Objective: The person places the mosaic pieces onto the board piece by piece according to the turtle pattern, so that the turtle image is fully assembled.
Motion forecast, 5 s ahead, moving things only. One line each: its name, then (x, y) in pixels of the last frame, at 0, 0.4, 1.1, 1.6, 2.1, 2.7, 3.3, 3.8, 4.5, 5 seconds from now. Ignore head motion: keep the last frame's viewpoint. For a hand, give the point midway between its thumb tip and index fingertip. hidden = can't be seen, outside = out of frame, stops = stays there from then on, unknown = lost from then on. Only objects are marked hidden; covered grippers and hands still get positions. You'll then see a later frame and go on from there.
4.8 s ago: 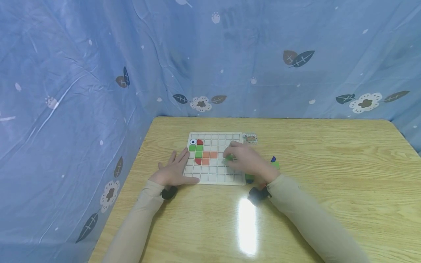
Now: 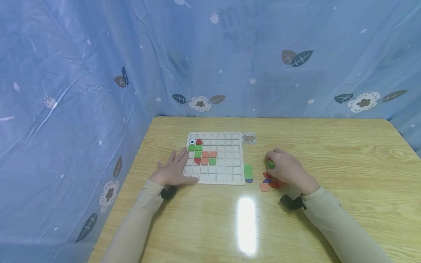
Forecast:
green square tile: (270, 164) (268, 165) (252, 163) (228, 155) (220, 153) stops
right hand: (270, 167) (266, 169) (249, 165) (226, 157) (219, 157) (221, 157) (242, 156) (264, 161) (276, 173) (276, 176)

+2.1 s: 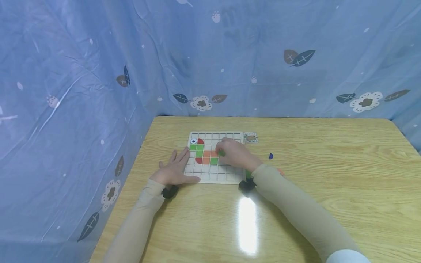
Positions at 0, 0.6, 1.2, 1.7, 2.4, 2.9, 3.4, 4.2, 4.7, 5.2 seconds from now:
orange square tile: hidden hidden hidden hidden (279, 171) (278, 172) (273, 168) (234, 156) (222, 157) (221, 159)
right hand: (220, 157) (223, 156) (244, 155) (265, 160) (277, 172) (277, 175) (272, 172) (233, 162) (221, 163) (221, 165)

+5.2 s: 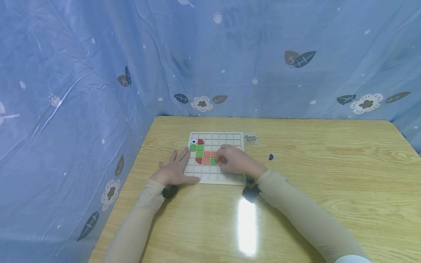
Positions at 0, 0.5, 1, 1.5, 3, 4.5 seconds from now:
orange square tile: hidden hidden hidden hidden (284, 181) (243, 157)
right hand: (221, 166) (222, 164) (234, 163) (250, 167) (283, 187) (239, 163)

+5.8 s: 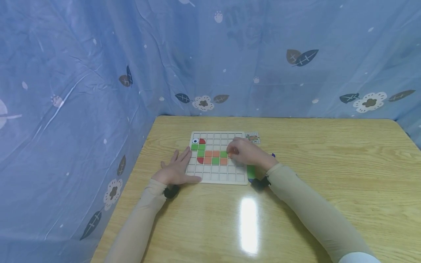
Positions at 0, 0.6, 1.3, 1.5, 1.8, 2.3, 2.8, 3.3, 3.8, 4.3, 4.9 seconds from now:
green square tile: (251, 169) (251, 169) (251, 169) (251, 168) (256, 166) (263, 164) (259, 159) (237, 159) (232, 159) stops
right hand: (229, 155) (231, 157) (251, 164) (252, 168) (256, 170) (262, 168) (254, 164) (235, 163) (230, 163) stops

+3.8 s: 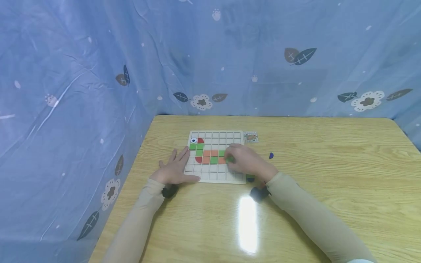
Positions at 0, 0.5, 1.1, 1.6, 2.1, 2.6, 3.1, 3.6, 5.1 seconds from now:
green square tile: (250, 174) (250, 174) (250, 174) (250, 174) (250, 174) (254, 172) (262, 166) (258, 166) (216, 144)
right hand: (229, 163) (228, 163) (228, 164) (236, 163) (248, 171) (254, 176) (260, 171) (254, 170) (213, 148)

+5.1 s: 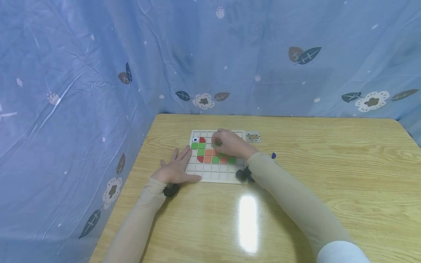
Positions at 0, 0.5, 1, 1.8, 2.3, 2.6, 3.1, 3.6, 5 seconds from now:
orange square tile: (269, 187) (269, 187) (269, 187) (269, 187) (269, 187) (269, 186) (269, 185) (268, 184) (236, 146)
right hand: (215, 148) (215, 148) (221, 147) (244, 159) (262, 168) (266, 183) (266, 189) (266, 187) (233, 152)

